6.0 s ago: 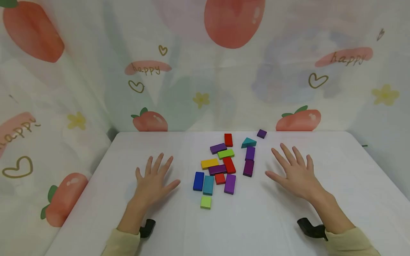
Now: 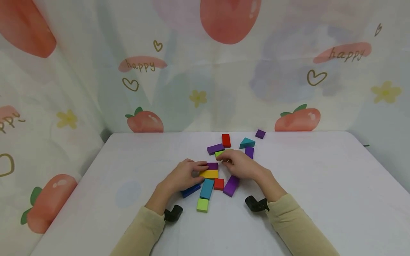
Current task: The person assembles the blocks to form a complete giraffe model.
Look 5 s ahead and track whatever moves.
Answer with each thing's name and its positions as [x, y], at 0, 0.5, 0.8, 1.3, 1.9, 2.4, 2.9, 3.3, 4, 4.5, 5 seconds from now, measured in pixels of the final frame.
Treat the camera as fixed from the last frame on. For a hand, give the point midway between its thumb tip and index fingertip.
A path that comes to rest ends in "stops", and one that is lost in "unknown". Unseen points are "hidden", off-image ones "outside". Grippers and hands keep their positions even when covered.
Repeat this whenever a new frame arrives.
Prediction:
bright purple rectangular block: [231, 186] [231, 186] [231, 186] [232, 187] [232, 176] stops
right hand: [227, 162] [235, 169] [236, 179] [241, 184] [242, 175] [239, 174] [238, 175] [239, 176] [239, 173] [243, 166] [240, 166]

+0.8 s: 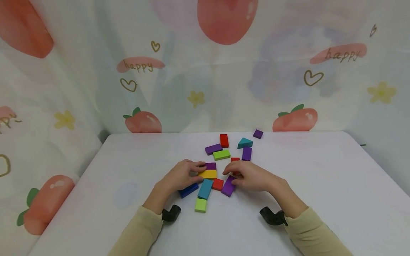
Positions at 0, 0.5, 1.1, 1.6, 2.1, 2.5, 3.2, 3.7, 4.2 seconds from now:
bright purple rectangular block: [229, 186] [230, 187] [230, 176] stops
right hand: [234, 179] [239, 184] [239, 175] [237, 174] [236, 175] [236, 176] [236, 173] [241, 166] [238, 166]

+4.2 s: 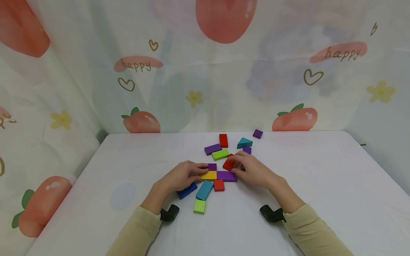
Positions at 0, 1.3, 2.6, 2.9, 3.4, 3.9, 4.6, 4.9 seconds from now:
right hand: [237, 166] [234, 168] [233, 175] [234, 175] [234, 175] [233, 172] [244, 166] [247, 170]

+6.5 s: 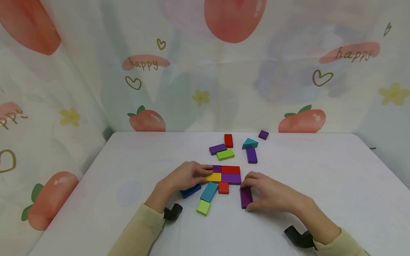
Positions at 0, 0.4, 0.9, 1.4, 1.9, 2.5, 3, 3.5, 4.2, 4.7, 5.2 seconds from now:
dark purple rectangular block: [246, 198] [240, 196] [240, 196] stops
right hand: [249, 198] [244, 197] [247, 197] [245, 195] [242, 181] stops

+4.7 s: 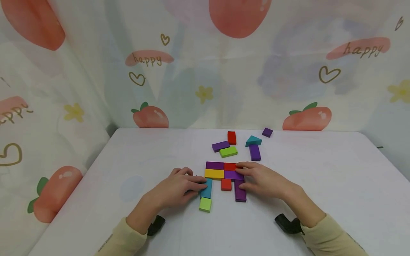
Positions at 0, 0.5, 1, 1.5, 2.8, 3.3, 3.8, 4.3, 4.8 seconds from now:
yellow rectangular block: [215, 174] [215, 174] [216, 174] [215, 174] [215, 182] [215, 185] stops
dark purple rectangular block: [215, 165] [215, 165] [218, 166] [218, 166] [218, 173] [218, 175] stops
bright purple rectangular block: [234, 175] [234, 175] [234, 175] [233, 175] [233, 183] [232, 186] stops
red rectangular block: [230, 166] [230, 166] [230, 167] [229, 166] [230, 174] [229, 176] stops
dark purple rectangular block: [240, 191] [240, 191] [240, 191] [239, 191] [241, 200] [241, 204] stops
teal rectangular block: [206, 188] [207, 188] [207, 188] [208, 188] [207, 197] [207, 200] stops
lime green square block: [205, 205] [205, 205] [205, 205] [205, 205] [205, 213] [204, 218] stops
red square block: [226, 185] [226, 185] [226, 185] [226, 185] [226, 193] [226, 197] stops
left hand: [211, 190] [215, 183] [221, 176] [221, 177] [221, 185] [221, 188] [220, 190] [220, 190] [219, 199]
right hand: [245, 179] [245, 179] [244, 179] [243, 179] [244, 187] [243, 190] stops

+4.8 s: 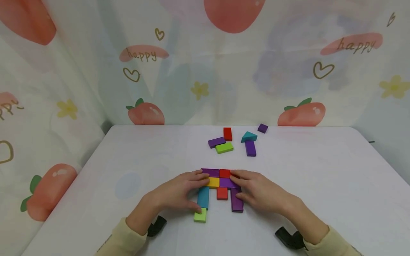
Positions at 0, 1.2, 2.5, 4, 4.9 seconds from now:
red square block: [222, 193] [222, 194] [225, 204] [238, 217] [238, 218]
left hand: [215, 194] [215, 189] [214, 188] [213, 186] [201, 177]
right hand: [239, 187] [231, 196] [228, 206] [239, 220] [231, 178]

